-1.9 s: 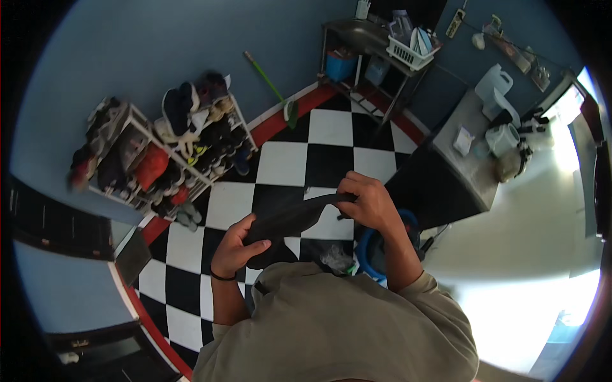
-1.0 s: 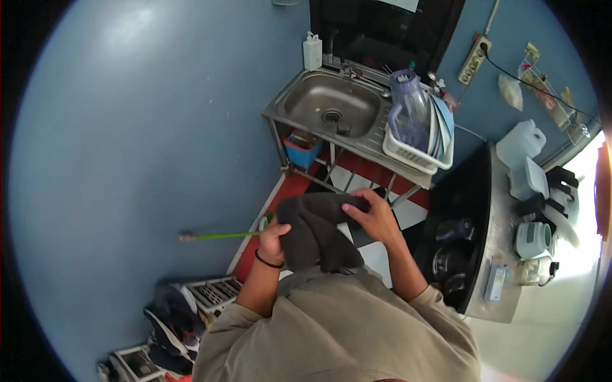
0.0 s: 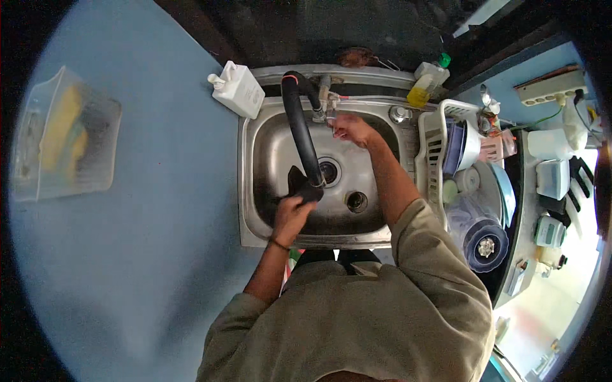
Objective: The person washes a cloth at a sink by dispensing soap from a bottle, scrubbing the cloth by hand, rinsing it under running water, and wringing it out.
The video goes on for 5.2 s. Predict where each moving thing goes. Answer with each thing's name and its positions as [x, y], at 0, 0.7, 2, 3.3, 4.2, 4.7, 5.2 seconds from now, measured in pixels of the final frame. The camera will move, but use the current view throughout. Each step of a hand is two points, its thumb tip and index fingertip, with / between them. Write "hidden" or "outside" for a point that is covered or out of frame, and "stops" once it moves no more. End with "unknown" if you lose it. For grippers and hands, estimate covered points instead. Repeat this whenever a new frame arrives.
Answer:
dark gray cloth: [303, 190] [316, 204] [328, 187] [276, 190] [361, 176] [379, 176] [307, 190]
left hand: [313, 202]/[310, 202] [315, 191]/[315, 186] [297, 189]/[277, 188] [203, 163]/[195, 182] [287, 148]/[281, 166] [328, 151]/[320, 166] [235, 174]/[235, 195]
right hand: [330, 117]/[333, 125] [309, 182]/[303, 179] [364, 173]/[375, 168] [346, 157]/[345, 148] [420, 157]/[428, 144] [435, 150]/[441, 136] [375, 157]/[367, 151]

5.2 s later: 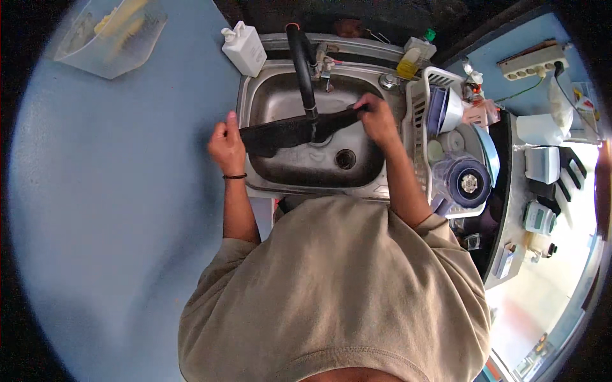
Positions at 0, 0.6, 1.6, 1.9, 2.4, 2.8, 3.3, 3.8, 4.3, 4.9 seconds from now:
dark gray cloth: [298, 132] [260, 142] [320, 117] [329, 116] [353, 114] [341, 124] [302, 150] [299, 131] [295, 129] [295, 129]
left hand: [235, 110]/[231, 133] [182, 130]/[197, 143] [232, 104]/[242, 125] [245, 98]/[258, 116] [288, 100]/[295, 124] [290, 111]/[286, 132] [241, 126]/[232, 144] [276, 104]/[263, 100] [274, 156]/[264, 143] [234, 16]/[227, 10]
right hand: [363, 110]/[356, 105] [329, 115]/[328, 113] [395, 86]/[397, 83] [400, 85]/[400, 81] [406, 84]/[407, 83] [401, 91]/[402, 87] [366, 128]/[363, 125] [342, 114]/[341, 117] [342, 72]/[326, 92] [305, 72]/[296, 85]

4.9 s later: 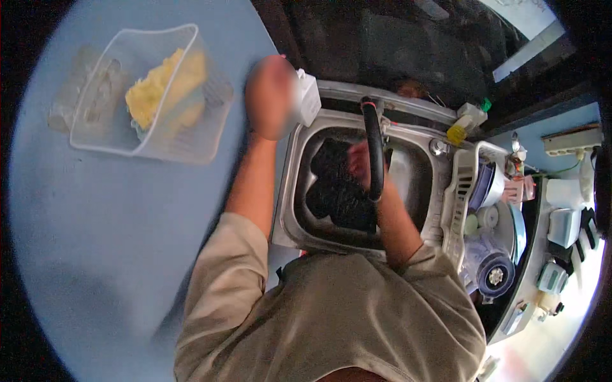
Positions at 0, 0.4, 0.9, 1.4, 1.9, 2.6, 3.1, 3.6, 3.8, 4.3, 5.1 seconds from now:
left hand: [292, 66]/[284, 55] [301, 54]/[299, 53] [299, 58]/[296, 58] [300, 59]/[299, 59] [295, 62]/[296, 58] [326, 204]/[316, 184] [338, 231]/[323, 206] stops
right hand: [359, 133]/[349, 145] [316, 85]/[297, 89] [295, 91]/[284, 97] [297, 91]/[287, 95] [295, 92]/[284, 96] [353, 161]/[340, 163] [324, 171]/[332, 154] [324, 175]/[331, 157] [322, 185]/[321, 167] [336, 159]/[351, 141] [334, 150]/[348, 151]

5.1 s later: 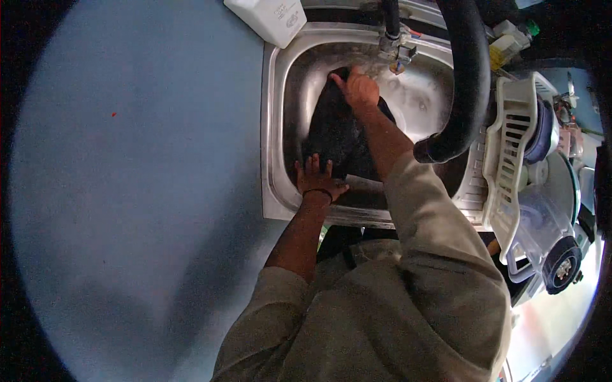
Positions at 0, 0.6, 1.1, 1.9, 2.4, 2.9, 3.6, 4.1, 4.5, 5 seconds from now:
dark gray cloth: [344, 131] [338, 138] [341, 136] [344, 124] [337, 127] [334, 120] [330, 114] [338, 110] [329, 113] [323, 113]
right hand: [329, 79]/[348, 79] [306, 112]/[318, 110] [306, 107]/[314, 107] [358, 98]/[369, 97] [358, 99]/[360, 95] [360, 89]/[365, 90] [330, 117]/[335, 120] [339, 135]/[337, 128] [333, 117]/[342, 114] [323, 130]/[330, 124]

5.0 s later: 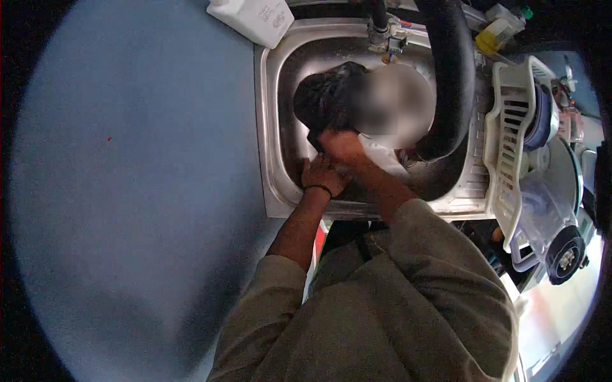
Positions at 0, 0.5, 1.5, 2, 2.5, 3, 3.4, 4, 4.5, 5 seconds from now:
dark gray cloth: [331, 104] [355, 113] [342, 122] [346, 111] [338, 121] [338, 130] [335, 133] [336, 128] [344, 132] [347, 121]
left hand: [352, 173]/[336, 150] [356, 168]/[337, 152] [348, 164]/[335, 136] [348, 170]/[336, 140] [350, 158]/[330, 145] [357, 174]/[340, 150] [358, 175]/[340, 154] [358, 174]/[343, 149] unknown
right hand: [331, 120]/[338, 115] [405, 83]/[411, 79] [372, 101]/[368, 102] [323, 112]/[334, 112] [366, 98]/[388, 88] [331, 102]/[339, 100] [316, 107]/[323, 101] [318, 120]/[325, 117] [333, 111]/[335, 108] [348, 84]/[357, 82]

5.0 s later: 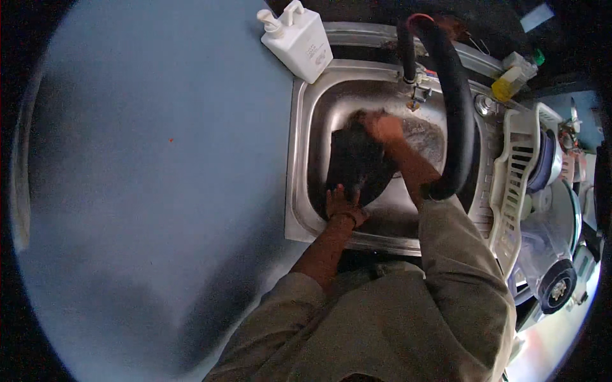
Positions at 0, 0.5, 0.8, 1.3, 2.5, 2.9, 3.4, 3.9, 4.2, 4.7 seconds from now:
dark gray cloth: [360, 160] [357, 199] [372, 212] [408, 248] [368, 215] [352, 188] [356, 185] [334, 169] [336, 165] [342, 193]
left hand: [369, 211]/[356, 187] [366, 195]/[358, 175] [369, 206]/[350, 193] [372, 228]/[351, 199] [333, 218]/[368, 174] [333, 136]/[360, 136] [340, 134]/[354, 120] [340, 129]/[336, 127] [333, 122]/[331, 120] [345, 165]/[345, 156]
right hand: [363, 125]/[371, 123] [362, 196]/[370, 187] [390, 222]/[412, 203] [464, 249]/[468, 227] [397, 220]/[410, 191] [337, 218]/[369, 153] [354, 193]/[342, 198] [342, 173]/[349, 167] [350, 173]/[364, 164] [332, 214]/[338, 212]

